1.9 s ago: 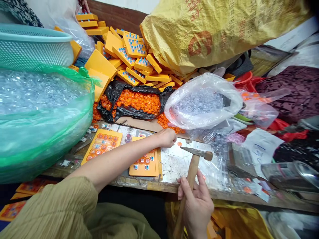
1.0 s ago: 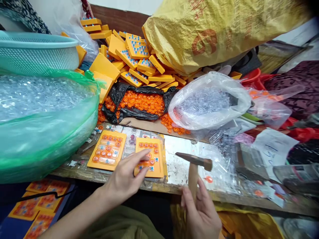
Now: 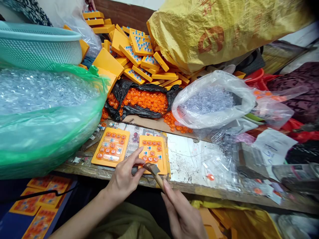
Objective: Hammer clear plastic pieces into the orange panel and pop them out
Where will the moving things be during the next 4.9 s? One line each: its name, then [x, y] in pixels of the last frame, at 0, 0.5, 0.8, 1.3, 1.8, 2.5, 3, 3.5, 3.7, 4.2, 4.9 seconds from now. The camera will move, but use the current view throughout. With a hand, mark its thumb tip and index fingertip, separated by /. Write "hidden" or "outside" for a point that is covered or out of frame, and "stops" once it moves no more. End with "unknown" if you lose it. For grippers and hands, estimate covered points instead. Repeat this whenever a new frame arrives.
wooden-handled hammer: [165, 191] [168, 189] [166, 188] [166, 186] [165, 184] [187, 170] [190, 177] stops
orange panel with orange beads: [153, 153] [153, 153] [153, 153] [153, 153] [153, 153] [154, 154] [157, 158] [156, 158] [158, 162] [156, 165] [158, 167]
thin metal pin-holding tool: [136, 169] [136, 168] [136, 167] [136, 168] [136, 169] [131, 121] stops
clear plastic cover strip: hidden hidden hidden hidden hidden hidden hidden [161, 167] [157, 159] [156, 157] [158, 162]
left hand: [142, 166]/[144, 147] [142, 166]/[142, 147] [142, 165]/[142, 145] [143, 166]/[142, 147] [143, 165]/[141, 147] [149, 151]/[141, 142] [149, 153]/[149, 145] [145, 150]/[145, 142] [147, 152]/[145, 144] [152, 153]/[149, 144] [158, 157]/[152, 148]
right hand: [168, 200]/[165, 181] [173, 198]/[168, 177] [171, 198]/[164, 176] [169, 197]/[165, 176] [170, 192]/[166, 172] [170, 167]/[162, 158] [211, 163]/[203, 158] [172, 168]/[170, 162] [165, 163]/[164, 157] [163, 163]/[163, 156] [163, 160]/[166, 145]

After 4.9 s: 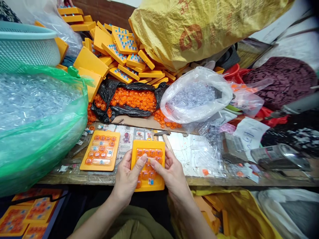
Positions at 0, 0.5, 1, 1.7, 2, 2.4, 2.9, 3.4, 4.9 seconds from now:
orange panel with orange beads: [149, 165] [146, 162] [145, 158] [145, 159] [146, 154] [147, 156] [147, 157] [145, 157] [102, 184]
clear plastic cover strip: hidden [191, 136] [149, 176] [147, 176] hidden hidden hidden hidden hidden
clear plastic cover strip: hidden hidden hidden hidden hidden hidden [188, 100] [156, 158] hidden
left hand: [147, 155]/[143, 146] [139, 151]/[139, 145] [157, 182]/[139, 144] [152, 175]/[134, 147] [153, 166]/[138, 145] [154, 170]/[141, 147] [153, 170]/[141, 148] [152, 169]/[137, 149] [103, 200]/[107, 156]
right hand: [153, 157]/[156, 143] [191, 143]/[187, 140] [158, 177]/[157, 176] [154, 174]/[162, 166] [166, 145]/[171, 136] [178, 101]/[179, 100] [187, 100]/[187, 99] [159, 155]/[162, 153] [35, 114]/[14, 116]

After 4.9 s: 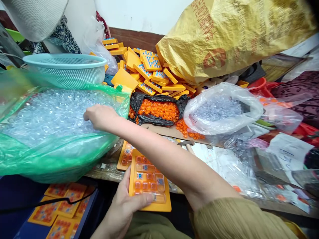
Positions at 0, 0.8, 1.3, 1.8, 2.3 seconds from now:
orange panel with orange beads: [149, 181] [150, 164] [154, 167] [153, 170] [137, 151]
clear plastic cover strip: hidden [149, 167] [153, 174] [152, 176] hidden
left hand: [155, 194]/[142, 159] [160, 179]/[139, 154] [146, 178]/[138, 155] [141, 174]/[132, 156] [130, 146]/[130, 142]
right hand: [94, 119]/[85, 120] [151, 168]/[149, 163] [156, 176]/[159, 175] [149, 173]/[164, 151] [133, 156]/[147, 143]

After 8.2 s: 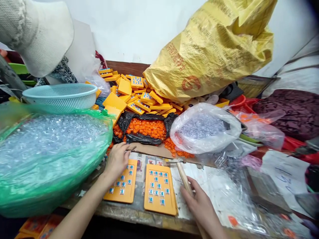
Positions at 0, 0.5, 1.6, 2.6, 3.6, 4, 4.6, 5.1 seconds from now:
wooden-handled hammer: [189, 191] [193, 195] [176, 197] [176, 189] [183, 194] [183, 194] [184, 192] [189, 194]
thin metal pin-holding tool: [132, 149] [147, 137] [151, 171] [150, 169] hidden hidden [154, 169] [158, 156]
left hand: [129, 150]/[131, 147] [151, 139]/[153, 137] [152, 173]/[158, 163] [152, 170]/[154, 150] [165, 151]/[168, 153] [165, 152]/[167, 155] [154, 173]/[160, 161] [161, 159]/[162, 154]
right hand: [182, 184]/[181, 178] [187, 193]/[189, 187] [171, 195]/[169, 183] [173, 192]/[169, 172] [169, 192]/[177, 174] [169, 193]/[176, 173] [180, 194]/[178, 176] [183, 190]/[185, 176]

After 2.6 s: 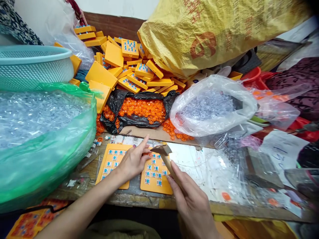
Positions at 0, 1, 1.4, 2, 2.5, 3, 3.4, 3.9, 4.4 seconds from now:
wooden-handled hammer: [175, 177] [180, 177] [181, 177] [184, 179] [188, 178] [190, 179] [189, 180] [192, 179] [195, 180]
thin metal pin-holding tool: [146, 153] hidden hidden [151, 153] [155, 140] [155, 147] [154, 154] [156, 144] [163, 142]
left hand: [148, 155]/[150, 134] [162, 135]/[166, 136] [162, 136]/[164, 138] [150, 158]/[157, 146] [158, 144]/[160, 138] [161, 136]/[163, 139] [157, 158]/[162, 146] [163, 150]/[164, 142] [167, 147]/[174, 136]
right hand: [171, 179]/[168, 160] [167, 177]/[174, 157] [166, 178]/[173, 156] [179, 181]/[178, 163] [181, 175]/[184, 160] [184, 170]/[187, 159] [183, 181]/[182, 164] [186, 178]/[188, 162] [190, 175]/[194, 163]

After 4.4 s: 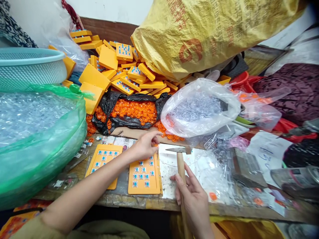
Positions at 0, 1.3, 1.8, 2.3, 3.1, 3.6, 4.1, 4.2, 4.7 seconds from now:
wooden-handled hammer: [182, 179] [177, 183] [179, 179] [177, 181] [174, 181] [184, 184] [182, 184] [181, 185] [177, 189]
thin metal pin-holding tool: [154, 142] [148, 126] [150, 145] [149, 149] [147, 157] [148, 158] [150, 158] [150, 158] [147, 165]
left hand: [156, 147]/[163, 136] [145, 127]/[148, 128] [150, 145]/[153, 146] [145, 136]/[148, 140] [150, 159]/[154, 141] unknown
right hand: [176, 174]/[183, 163] [173, 184]/[172, 167] [173, 179]/[174, 163] [171, 180]/[173, 165] [170, 184]/[168, 165] [177, 180]/[184, 166] [177, 181]/[182, 167] [175, 185]/[179, 169] [173, 192]/[171, 172]

